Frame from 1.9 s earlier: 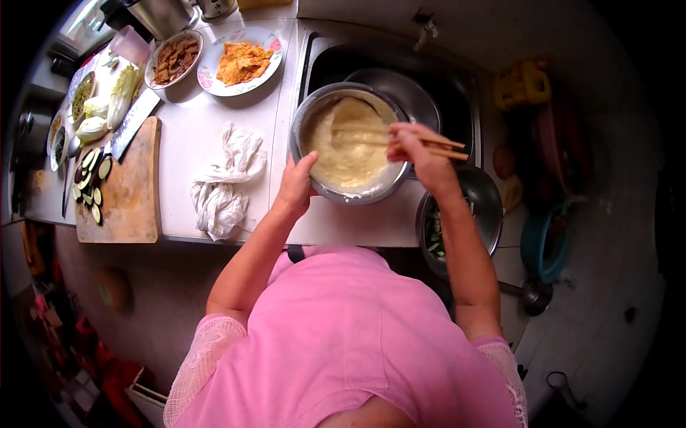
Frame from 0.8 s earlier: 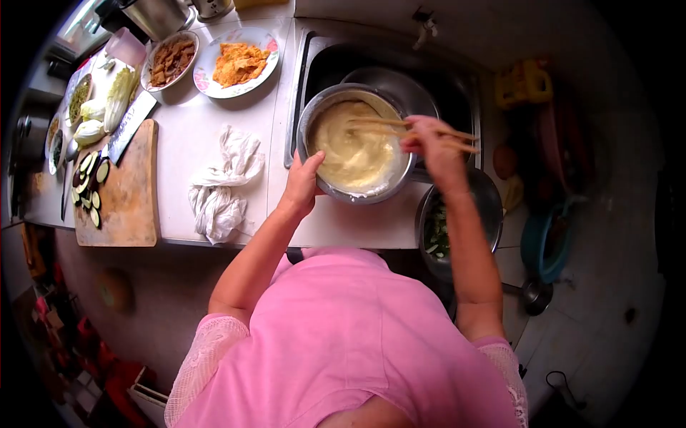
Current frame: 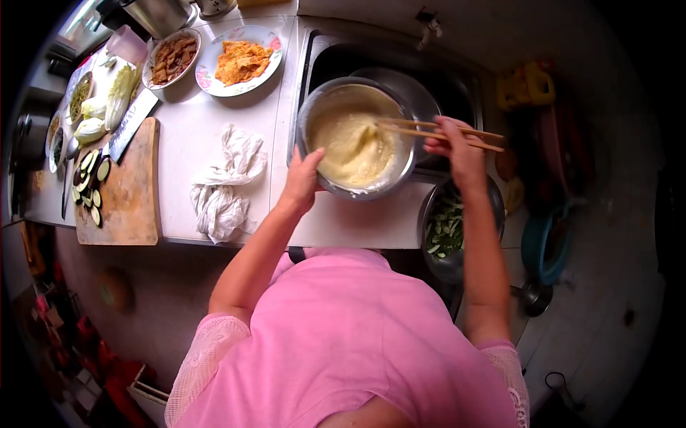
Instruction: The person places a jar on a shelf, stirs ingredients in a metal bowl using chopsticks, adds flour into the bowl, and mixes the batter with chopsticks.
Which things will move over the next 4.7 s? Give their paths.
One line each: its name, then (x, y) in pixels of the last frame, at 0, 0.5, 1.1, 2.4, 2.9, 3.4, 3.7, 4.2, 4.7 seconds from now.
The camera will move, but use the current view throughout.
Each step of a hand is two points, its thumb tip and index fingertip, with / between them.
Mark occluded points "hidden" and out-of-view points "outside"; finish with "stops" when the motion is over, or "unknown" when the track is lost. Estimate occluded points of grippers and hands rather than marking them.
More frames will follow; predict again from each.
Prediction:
metal mixing bowl of batter: (356, 138) (347, 134) (352, 126) (344, 128) (342, 133) (326, 146) (274, 173) (166, 294) (112, 343)
pair of wooden chopsticks: (439, 132) (441, 145) (428, 124) (453, 95) (438, 136) (416, 165) (377, 176) (183, 296) (101, 354)
left hand: (321, 151)/(319, 141) (314, 147)/(315, 137) (310, 138)/(309, 126) (303, 142)/(301, 127) (303, 146)/(310, 138) (288, 163)/(292, 149) (243, 207)/(250, 191) (167, 322)/(171, 310) (124, 362)/(124, 351)
right hand: (447, 119)/(436, 119) (453, 132)/(441, 131) (469, 126)/(457, 121) (524, 114)/(508, 102) (454, 121)/(441, 124) (432, 148)/(421, 150) (393, 155)/(382, 157) (174, 286)/(175, 285) (97, 354)/(99, 351)

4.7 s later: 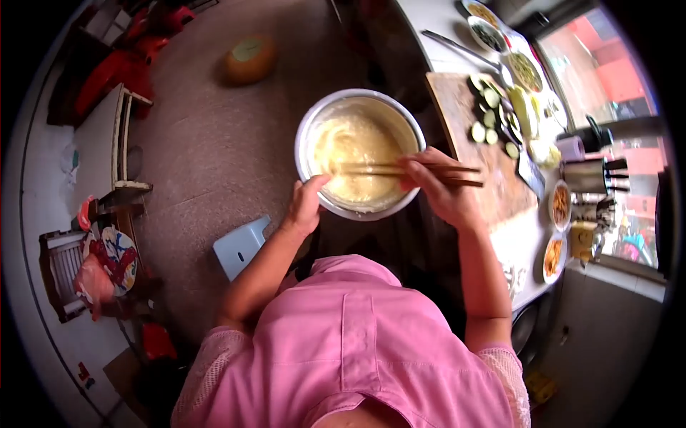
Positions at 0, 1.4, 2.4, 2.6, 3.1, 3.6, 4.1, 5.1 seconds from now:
metal mixing bowl of batter: (360, 154) outside outside outside outside outside outside outside
pair of wooden chopsticks: (407, 171) outside outside outside outside outside outside outside
left hand: (326, 176)/(332, 168) outside outside outside outside outside outside outside
right hand: (412, 165)/(405, 163) outside outside outside outside outside outside outside

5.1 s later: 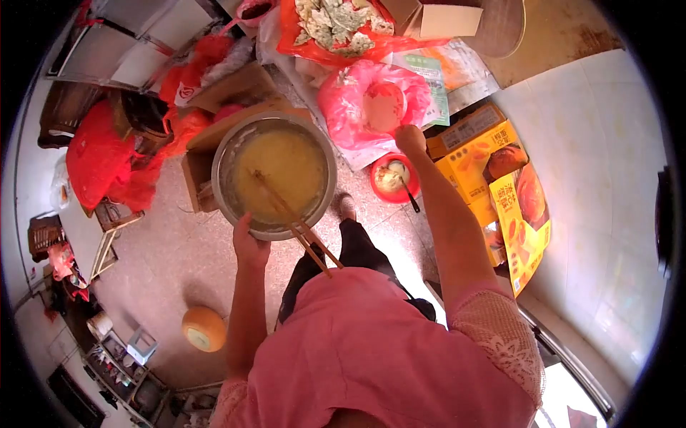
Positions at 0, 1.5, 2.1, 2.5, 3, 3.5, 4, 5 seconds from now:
metal mixing bowl of batter: (273, 175) (284, 172) (217, 277) (199, 341) (192, 349) (195, 343) (194, 345) (195, 355)
pair of wooden chopsticks: (297, 223) (315, 209) (202, 304) (183, 340) (174, 357) (167, 354) (158, 351) (168, 353)
left hand: (246, 213)/(251, 199) (261, 212)/(265, 200) (218, 310)/(220, 294) (209, 363)/(210, 348) (206, 370)/(206, 356) (208, 365)/(209, 354) (209, 366)/(208, 354) (210, 374)/(208, 362)
right hand: (394, 131)/(398, 134) (393, 122)/(414, 105) (190, 299)/(192, 287) (161, 336)/(168, 328) (154, 356)/(158, 347) (153, 353)/(156, 344) (150, 353)/(153, 345) (156, 354)/(161, 347)

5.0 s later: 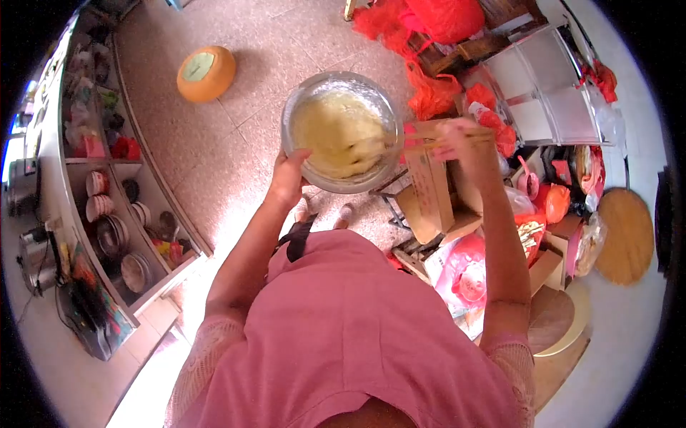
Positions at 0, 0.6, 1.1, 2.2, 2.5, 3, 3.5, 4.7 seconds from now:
pair of wooden chopsticks: (427, 139) (425, 115) (425, 122) (411, 119) (406, 112) (400, 87) (371, 82) (390, 60)
left hand: (309, 149)/(308, 140) (312, 149)/(311, 141) (304, 144)/(306, 136) (290, 142)/(301, 139) (296, 144)/(300, 139) stops
right hand: (436, 123)/(430, 127) (442, 103)/(434, 106) (437, 108)/(430, 112) (422, 114)/(413, 110) (403, 92)/(401, 92) (402, 77)/(399, 76) (375, 68)/(376, 72) (387, 45)/(386, 48)

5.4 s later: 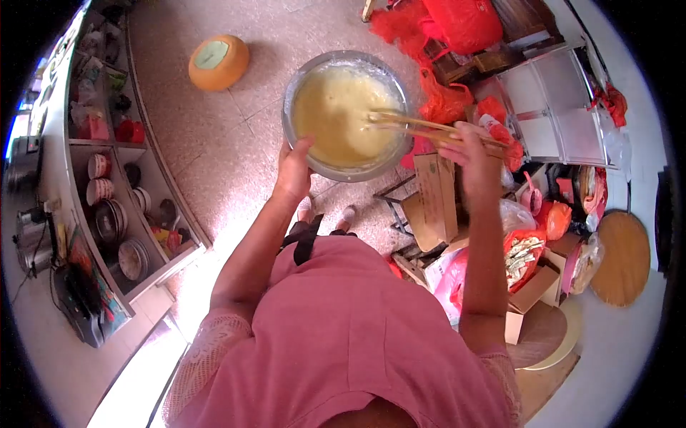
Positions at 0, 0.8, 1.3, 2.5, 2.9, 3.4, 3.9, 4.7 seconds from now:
metal mixing bowl of batter: (347, 116) (338, 109) (340, 110) (386, 123) (439, 156) (479, 202) (480, 218) (491, 261)
pair of wooden chopsticks: (437, 131) (444, 128) (449, 93) (394, 178) (409, 187) (451, 228) (454, 241) (462, 279)
small pink patterned scoop bowl: (470, 296) (470, 296) (470, 296) (470, 296) (470, 296) (472, 293) (474, 292) (527, 308)
left hand: (309, 135)/(313, 126) (299, 132)/(306, 123) (301, 132)/(302, 121) (346, 133)/(350, 127) (407, 154)/(412, 151) (469, 206)/(463, 199) (474, 219)/(468, 210) (481, 250)/(477, 243)
right hand: (464, 127)/(456, 124) (481, 121)/(471, 115) (516, 111)/(502, 97) (376, 208)/(385, 185) (471, 282)/(483, 284) (463, 296)/(458, 294) (467, 301)/(462, 301) (513, 334)/(507, 337)

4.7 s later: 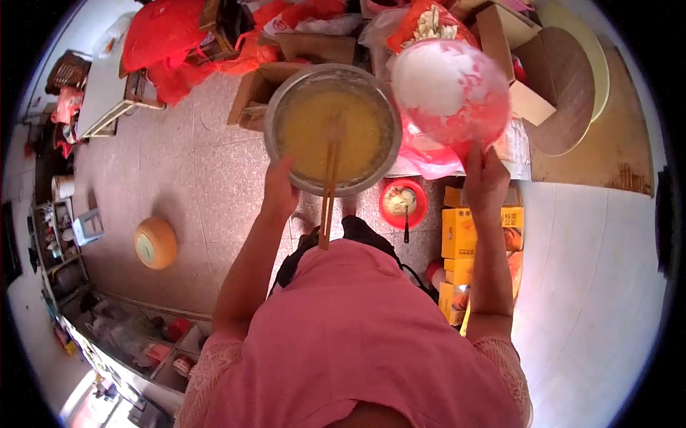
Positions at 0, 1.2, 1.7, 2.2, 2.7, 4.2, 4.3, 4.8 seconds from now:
metal mixing bowl of batter: (332, 129) (333, 124) (193, 178) (132, 277) (108, 275) (105, 295) stops
pair of wooden chopsticks: (329, 187) (332, 174) (198, 223) (95, 265) (66, 262) (83, 309) (75, 302) (73, 300)
small pink patterned scoop bowl: (450, 94) (450, 131) (424, 129) (424, 129) hidden hidden hidden hidden
left hand: (290, 154)/(294, 147) (296, 148)/(303, 142) (184, 219)/(191, 207) (142, 302)/(146, 290) (118, 296)/(122, 285) (116, 314)/(120, 308) stops
right hand: (476, 145)/(477, 157) (454, 148)/(447, 152) (218, 245)/(199, 240) (88, 267)/(94, 262) (64, 267)/(68, 264) (78, 309)/(81, 306) (70, 304)/(73, 301) (72, 305)/(75, 302)

